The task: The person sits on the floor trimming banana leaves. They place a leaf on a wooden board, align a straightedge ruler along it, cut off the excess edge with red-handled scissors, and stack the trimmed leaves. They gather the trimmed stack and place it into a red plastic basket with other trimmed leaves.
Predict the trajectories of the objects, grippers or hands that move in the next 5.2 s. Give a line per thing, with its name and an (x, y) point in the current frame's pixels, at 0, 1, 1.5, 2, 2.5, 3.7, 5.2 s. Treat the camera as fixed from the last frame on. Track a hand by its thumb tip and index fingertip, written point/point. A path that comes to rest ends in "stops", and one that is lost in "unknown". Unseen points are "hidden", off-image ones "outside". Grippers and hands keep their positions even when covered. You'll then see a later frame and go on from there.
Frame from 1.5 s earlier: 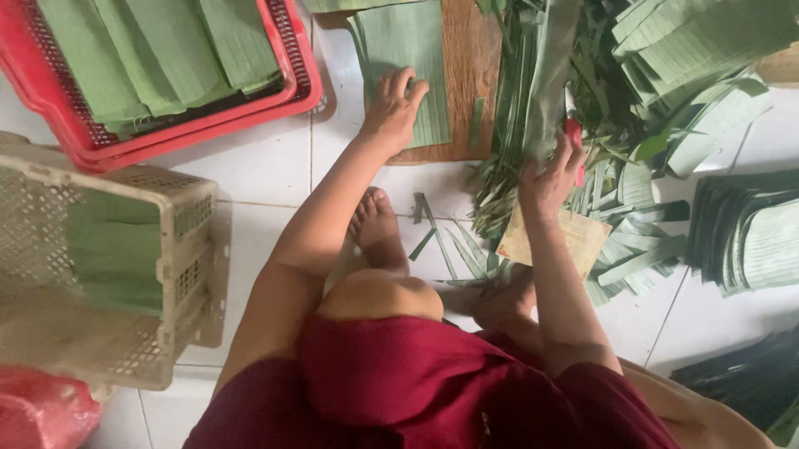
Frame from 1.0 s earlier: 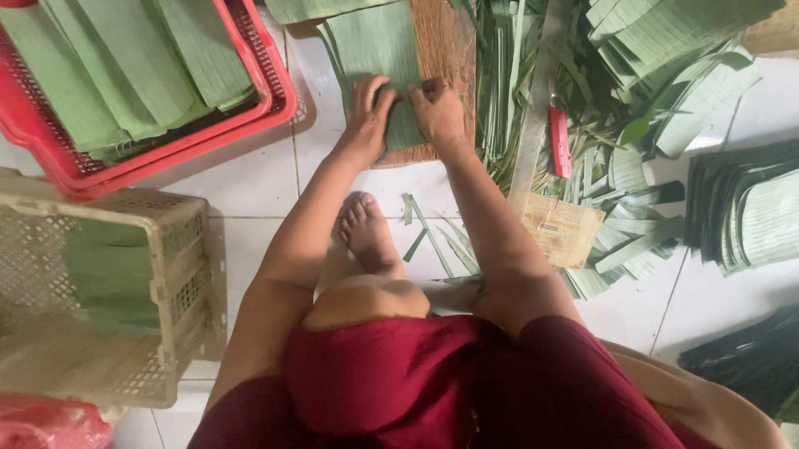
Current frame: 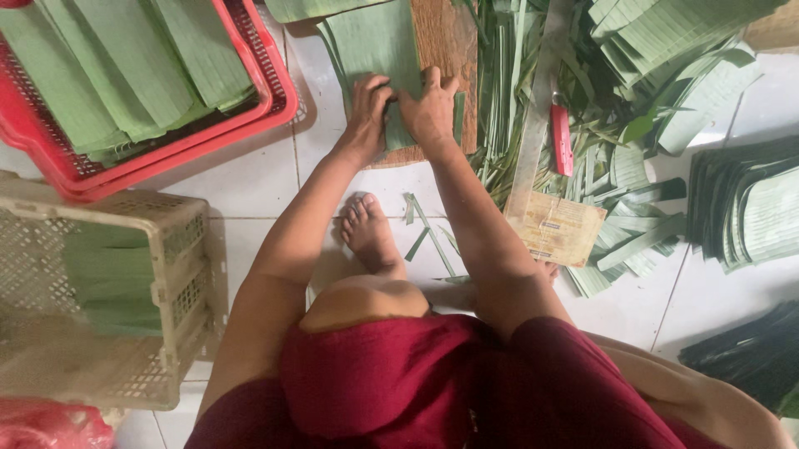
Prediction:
stack of long banana leaves: (377, 72) (376, 73) (381, 74) (423, 68) stops
long straightedge ruler: (536, 118) (536, 118) (536, 118) (536, 118) (544, 98) (408, 127) (417, 129)
left hand: (383, 116)/(393, 90) (378, 118)/(389, 96) (382, 118)/(396, 85) (419, 113)/(448, 80) (412, 113)/(444, 82) (411, 115)/(415, 73) (405, 163)/(418, 72)
right hand: (402, 91)/(426, 71) (406, 82)/(419, 69) (417, 83)/(420, 73) (473, 77)/(475, 70) (514, 153)/(532, 155) (420, 166)/(431, 171) (445, 96)/(451, 53)

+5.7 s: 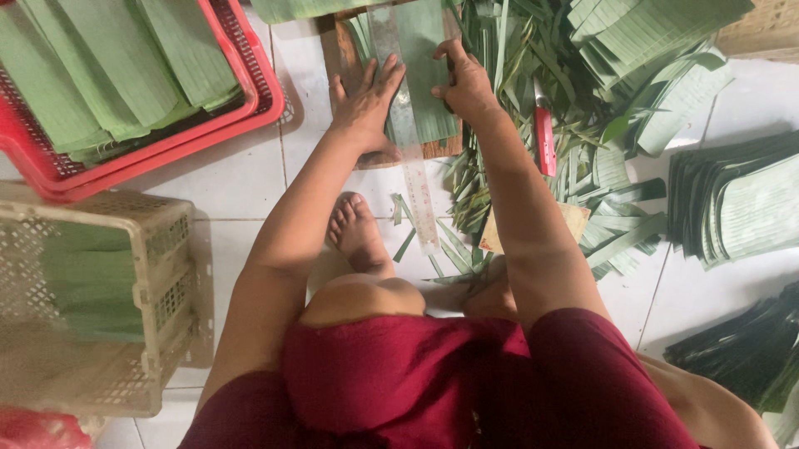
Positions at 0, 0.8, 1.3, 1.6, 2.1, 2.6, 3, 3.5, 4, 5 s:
red-handled knife: (544, 132) (544, 132) (540, 121) (566, 122) (478, 88) (476, 88) (475, 90) (501, 72) (407, 66) (403, 55)
left hand: (395, 163)/(401, 66) (403, 146)/(397, 68) (403, 146)/(409, 73) (403, 145)/(409, 72) (407, 151)/(409, 72) (405, 150)/(408, 73) stops
right hand: (432, 94)/(438, 54) (430, 95)/(436, 53) (536, 124)/(561, 118) (549, 122)/(576, 116) (440, 107)/(483, 85) (441, 108)/(479, 87) (441, 108)/(477, 88) (476, 85)/(512, 70) (402, 80)/(415, 80) (393, 76)/(393, 72)

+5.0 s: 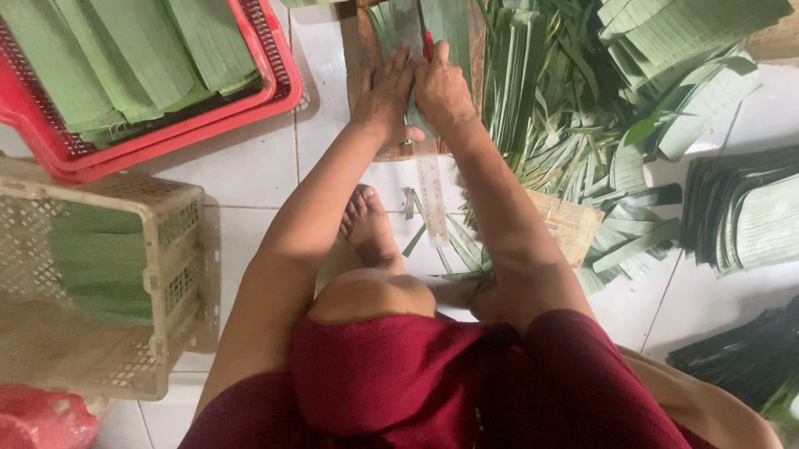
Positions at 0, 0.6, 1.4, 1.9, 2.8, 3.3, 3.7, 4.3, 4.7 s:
stack of long banana leaves: (443, 44) (443, 44) (443, 44) (443, 44) (443, 44) (443, 44) (443, 44) (443, 44) (446, 63)
red-handled knife: (427, 45) (428, 68) (440, 153) (461, 161) (425, 39) (426, 55) (441, 154) (565, 133) (559, 127)
right hand: (416, 66)/(415, 62) (420, 81)/(437, 79) (432, 181)/(442, 174) (455, 189)/(466, 181) (412, 47)/(430, 45) (414, 83)/(421, 75) (434, 182)/(441, 172) (522, 113)/(544, 101) (440, 80)/(479, 60)

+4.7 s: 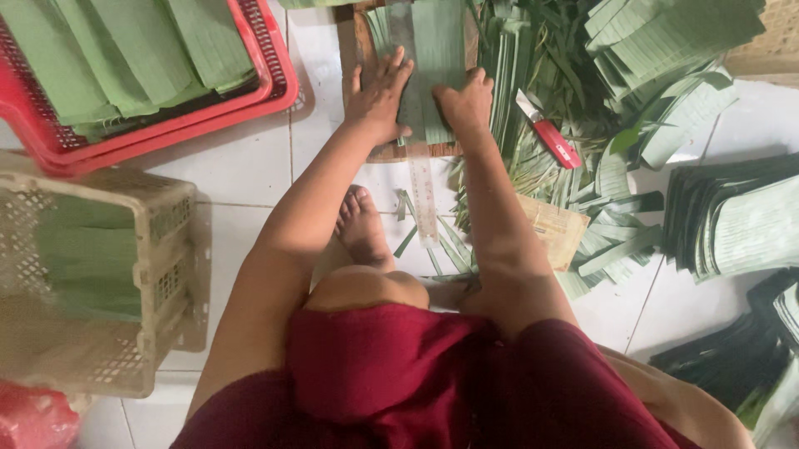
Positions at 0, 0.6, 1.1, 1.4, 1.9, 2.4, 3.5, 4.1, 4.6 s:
stack of long banana leaves: (439, 69) (448, 52) (485, 69) (420, 63) (293, 85) (230, 66) (71, 68) (60, 70) (52, 71)
left hand: (406, 135)/(408, 61) (405, 135)/(407, 60) (423, 122)/(413, 59) (402, 82)/(395, 55) (307, 76)/(369, 73) (240, 73)/(295, 57) (111, 34)/(56, 37) unknown
right hand: (434, 85)/(471, 67) (459, 83)/(481, 59) (478, 93)/(507, 71) (411, 105)/(441, 56) (325, 197)/(325, 126) (414, 187)/(401, 163) (423, 169)/(424, 131) (421, 165)/(419, 132) (408, 172)/(433, 163)

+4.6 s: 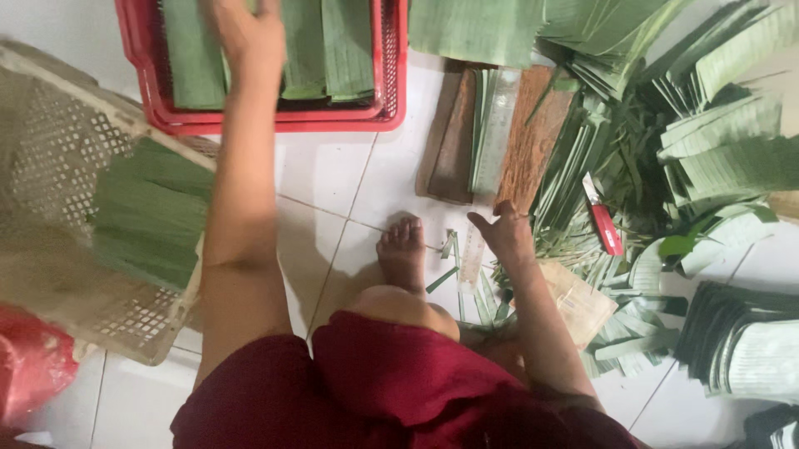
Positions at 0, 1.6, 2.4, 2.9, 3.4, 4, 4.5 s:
bunch of narrow leaf strips: (483, 128) (584, 189) outside outside hidden hidden hidden
thick stack of short banana leaf pieces: (602, 31) (602, 31) (602, 31) (602, 31) (602, 31) outside outside
right hand: (473, 216)/(497, 214) (580, 225)/(608, 191) unknown

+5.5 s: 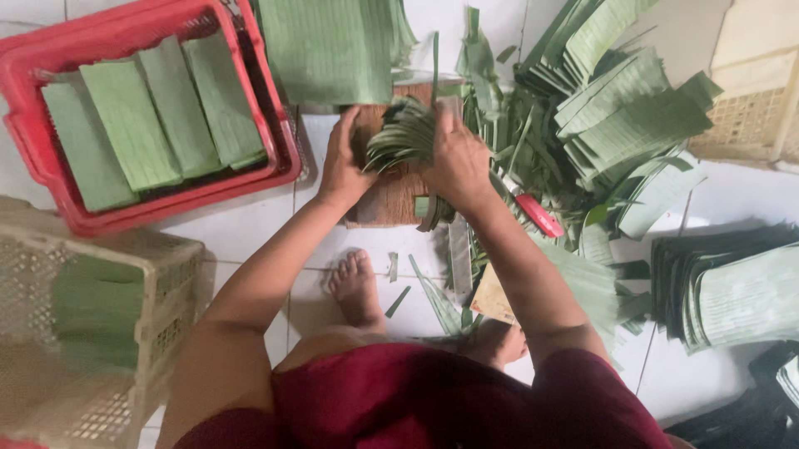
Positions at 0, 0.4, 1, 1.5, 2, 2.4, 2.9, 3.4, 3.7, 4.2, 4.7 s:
thick stack of short banana leaf pieces: (403, 135) (384, 177) (400, 192) (388, 179) (387, 182) (379, 180) (396, 174) (390, 171) (389, 170) (402, 167) (339, 195)
single banana leaf piece: hidden hidden hidden (449, 186) (509, 207) stops
left hand: (389, 172)/(354, 109) (388, 190)/(372, 124) (383, 186)/(380, 167) (358, 174)/(351, 157) (358, 176)/(347, 163) (356, 172)/(349, 153) (374, 153)/(354, 145) (365, 170)/(364, 144) (366, 167)/(365, 148) (360, 152)/(370, 135) (358, 160)/(402, 156)
right hand: (416, 162)/(444, 102) (415, 190)/(413, 145) (437, 226)/(459, 161) (447, 224)/(464, 195) (540, 219)/(545, 206) (429, 152)/(430, 133) (448, 178)/(474, 139) (424, 199)/(443, 175) (423, 190)/(440, 168) (432, 200)/(433, 186) (385, 236)/(392, 215)

